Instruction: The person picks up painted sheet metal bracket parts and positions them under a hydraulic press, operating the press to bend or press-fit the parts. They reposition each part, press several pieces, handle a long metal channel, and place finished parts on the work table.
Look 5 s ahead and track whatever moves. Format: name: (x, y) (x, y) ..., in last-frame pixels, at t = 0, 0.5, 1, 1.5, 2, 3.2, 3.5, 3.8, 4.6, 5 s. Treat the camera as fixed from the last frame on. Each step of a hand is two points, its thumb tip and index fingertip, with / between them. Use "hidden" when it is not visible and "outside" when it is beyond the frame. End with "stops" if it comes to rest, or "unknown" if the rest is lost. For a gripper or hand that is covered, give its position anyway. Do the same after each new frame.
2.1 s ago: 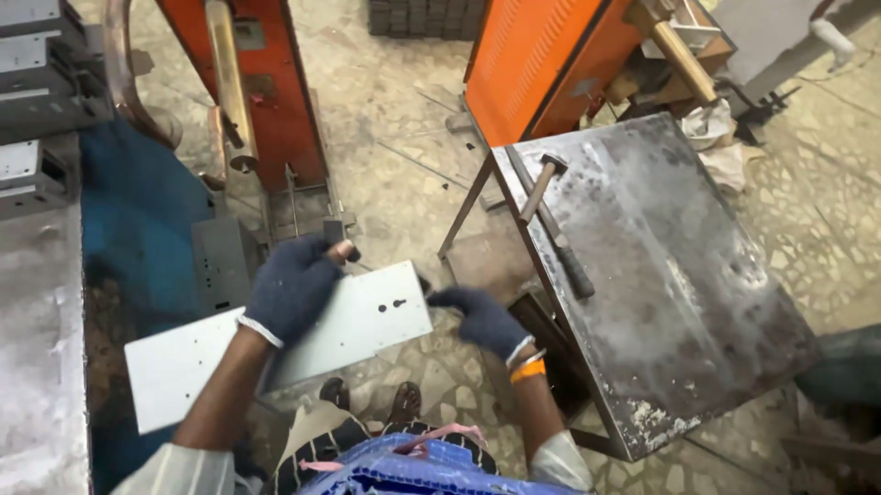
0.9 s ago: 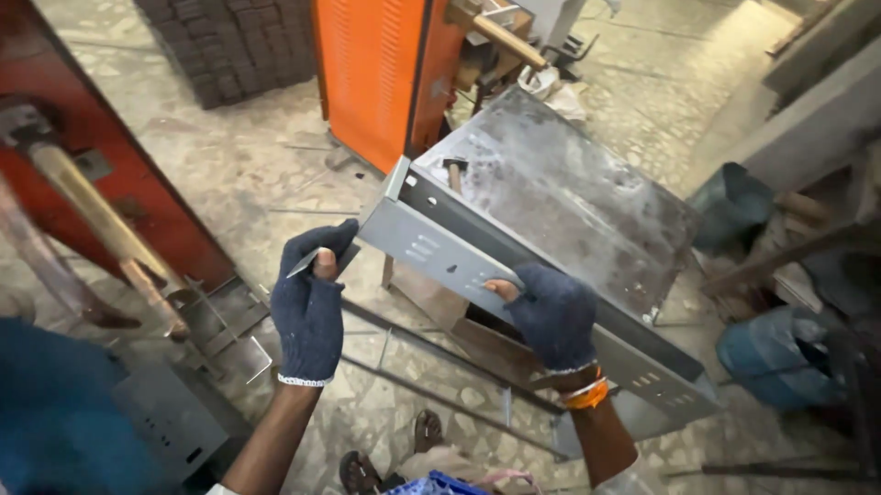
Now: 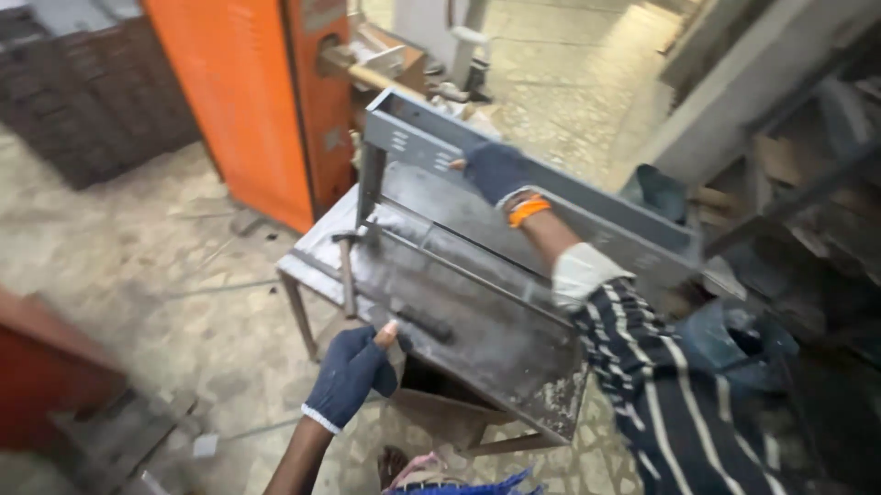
grey sheet metal frame: (502, 227) (507, 200) (514, 178) (520, 177) (511, 195) stops
long flat file with black handle: (374, 297) (374, 297) (374, 297) (374, 297) (374, 297) (372, 371) (289, 414) outside outside outside
small flat metal strip: (394, 351) (391, 292) (399, 305) (386, 277) (339, 278) (250, 382) outside outside outside outside
left hand: (392, 329)/(389, 369) (395, 283)/(397, 316) (404, 295)/(412, 327) (390, 266)/(404, 279) (343, 268)/(358, 274) (252, 374)/(275, 390) outside outside outside outside
right hand: (458, 164)/(472, 160) (493, 192)/(509, 168) (500, 163)/(516, 141) (507, 160)/(520, 136) (414, 195)/(424, 193) (376, 362)/(374, 380) (296, 413)/(301, 441) outside outside outside

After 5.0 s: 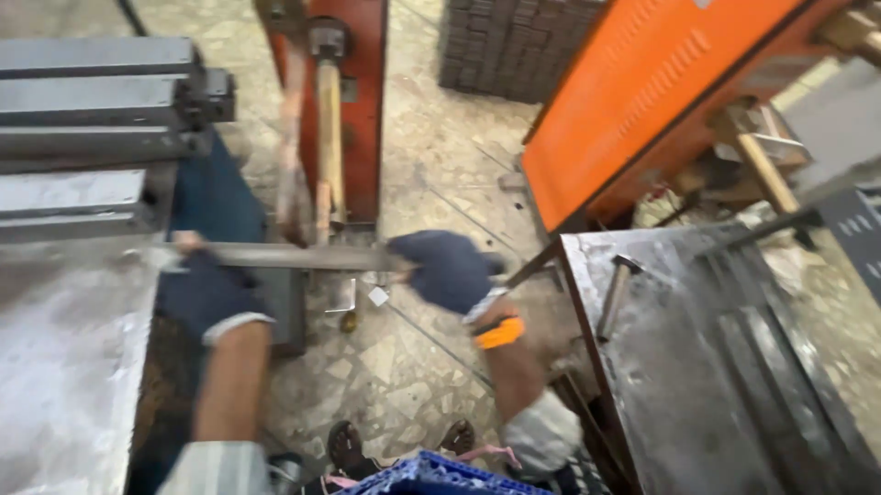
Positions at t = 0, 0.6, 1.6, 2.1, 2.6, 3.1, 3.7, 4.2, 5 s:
long flat file with black handle: (337, 258) (300, 254) (376, 240) (351, 226) (315, 242) (317, 263) (319, 268) (337, 262) (546, 331)
small flat metal strip: (162, 256) (107, 284) (194, 232) (159, 242) (114, 243) (144, 270) (151, 269) (172, 260) (444, 299)
left hand: (223, 237)/(233, 257) (201, 231)/(219, 250) (200, 219)/(205, 241) (215, 219)/(222, 244) (230, 218)/(238, 248) (178, 255)/(180, 282) (200, 253)/(210, 276) (219, 245)/(216, 270) (460, 306)/(465, 312)
right hand: (394, 272)/(392, 244) (360, 272)/(347, 240) (443, 267)/(434, 229) (406, 250)/(393, 213) (383, 254)/(374, 235) (380, 277)/(371, 246) (386, 273)/(376, 256) (401, 269)/(391, 251) (561, 377)/(567, 380)

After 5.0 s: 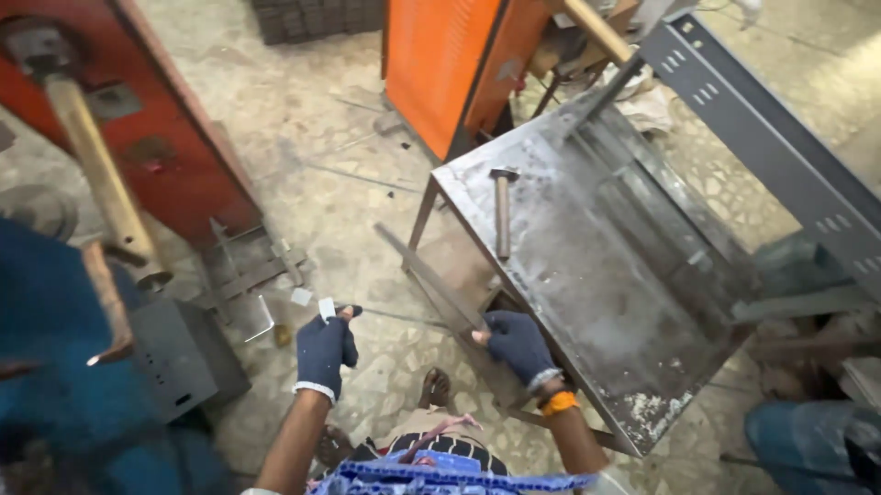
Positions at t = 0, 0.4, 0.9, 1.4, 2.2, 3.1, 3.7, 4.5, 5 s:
long flat file with black handle: (447, 296) (477, 220) (496, 216) (500, 214) (505, 227) stops
small flat metal strip: (328, 309) (369, 265) (373, 257) (388, 225) (43, 460) hidden hidden (334, 417) (268, 485)
left hand: (347, 310)/(357, 313) (389, 268)/(398, 272) (392, 257)/(400, 261) (407, 227)/(413, 225) (54, 448)/(67, 451) (69, 482)/(69, 489) (346, 370)/(347, 364) (354, 403)/(371, 387) (279, 476)/(311, 441)
right hand: (475, 337)/(483, 336) (476, 233)/(473, 242) (508, 240)/(520, 229) (485, 230)/(488, 214) (169, 431)/(178, 421) (154, 442)/(162, 431) (328, 333)/(297, 334) (353, 342)/(328, 324) (250, 394)/(224, 380)

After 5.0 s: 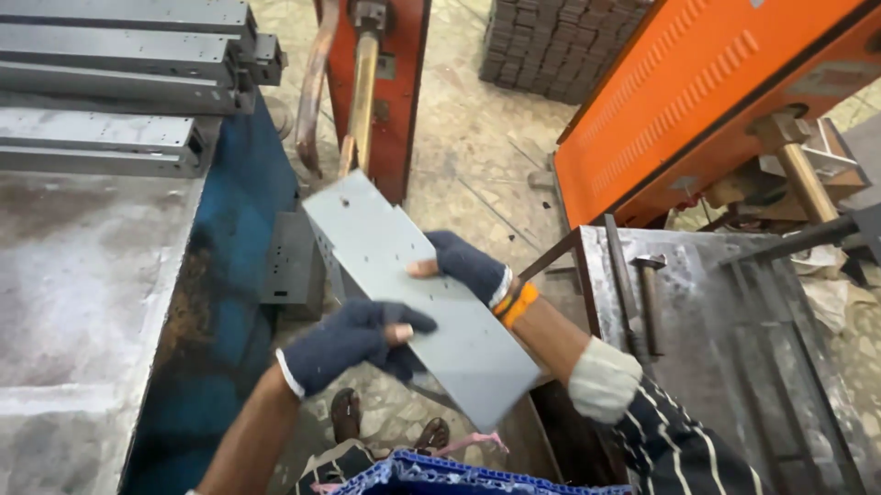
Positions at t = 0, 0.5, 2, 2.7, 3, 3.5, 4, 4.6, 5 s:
grey sheet metal frame: (417, 302) (377, 276) (333, 230) (326, 229) (333, 233) (339, 241) (362, 248) (359, 237) (357, 235)
small flat metal strip: (392, 334) (357, 299) (300, 168) (302, 162) (311, 165) (305, 166) (309, 175) stops
left hand: (407, 331)/(429, 329) (368, 295)/(387, 299) (319, 168)/(334, 155) (330, 177)/(304, 126) (335, 175)/(334, 143) (319, 167)/(332, 150) (322, 174)/(330, 159) (322, 176)/(330, 164) (323, 177)/(335, 166)
right hand: (411, 271)/(391, 256) (348, 253)/(389, 176) (341, 252)/(380, 168) (338, 249)/(378, 168) (341, 250)/(375, 167) (343, 250)/(374, 166) (352, 255)/(370, 173) stops

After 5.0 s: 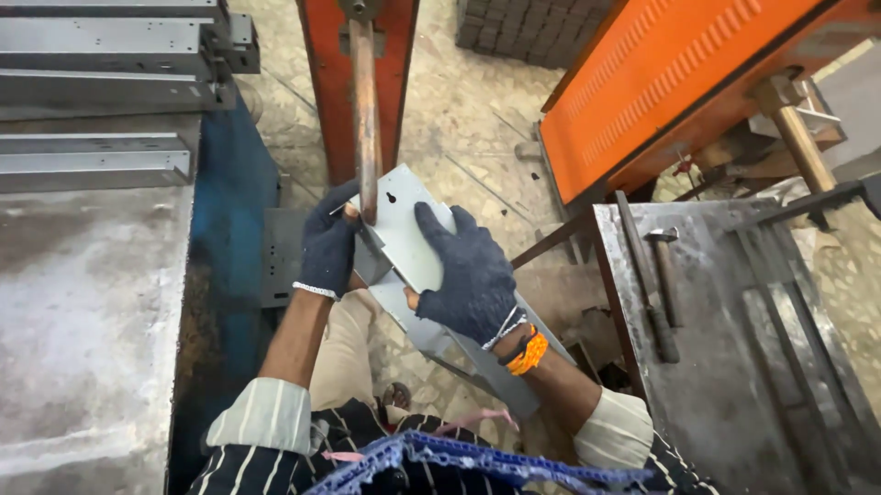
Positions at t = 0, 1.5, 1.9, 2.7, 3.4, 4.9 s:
grey sheet metal frame: (443, 292) (451, 296) (451, 289) (447, 283) (444, 279) (468, 272)
small flat metal strip: (340, 209) (367, 230) (367, 230) (366, 229) (350, 209) (384, 238)
left hand: (355, 205)/(362, 188) (398, 261)/(361, 195) (396, 229)/(357, 201) (391, 224)/(355, 199) (376, 214)/(344, 188) (413, 247)/(362, 206)
right hand: (411, 297)/(423, 206) (416, 307)/(424, 206) (417, 307)/(426, 207) (415, 302)/(425, 207) (408, 288)/(416, 196) (438, 285)/(427, 200)

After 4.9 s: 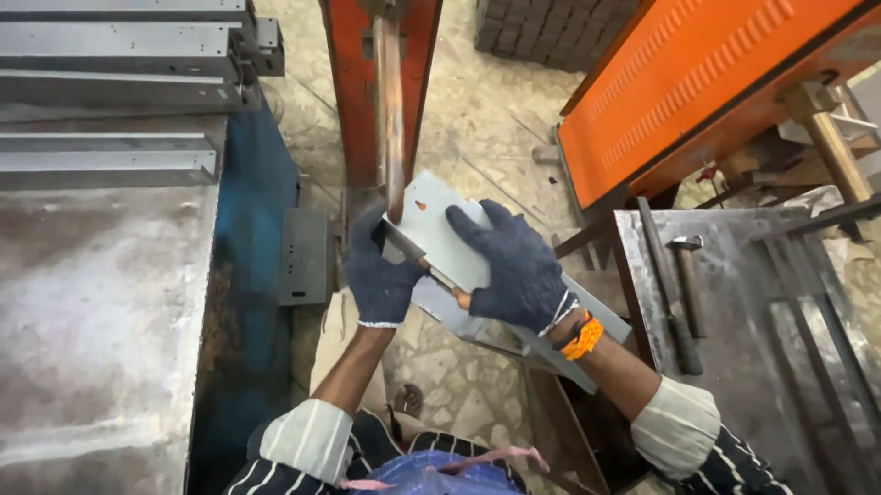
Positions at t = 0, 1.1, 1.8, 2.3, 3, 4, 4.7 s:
grey sheet metal frame: (489, 282) (501, 278) (435, 324) (451, 330) (479, 372) (394, 352) (363, 347)
small flat metal strip: (403, 243) (415, 254) (388, 261) (384, 280) (362, 271) (423, 264) (421, 290)
left hand: (432, 253)/(382, 211) (444, 262)/(393, 219) (420, 278)/(385, 222) (413, 303)/(386, 240) (351, 286)/(354, 291) (415, 286)/(416, 292) (412, 322)/(421, 288)
right hand: (458, 294)/(450, 208) (479, 304)/(462, 217) (423, 320)/(459, 232) (412, 321)/(486, 242) (446, 373)/(516, 265) (604, 369)/(669, 298) (444, 377)/(466, 355)

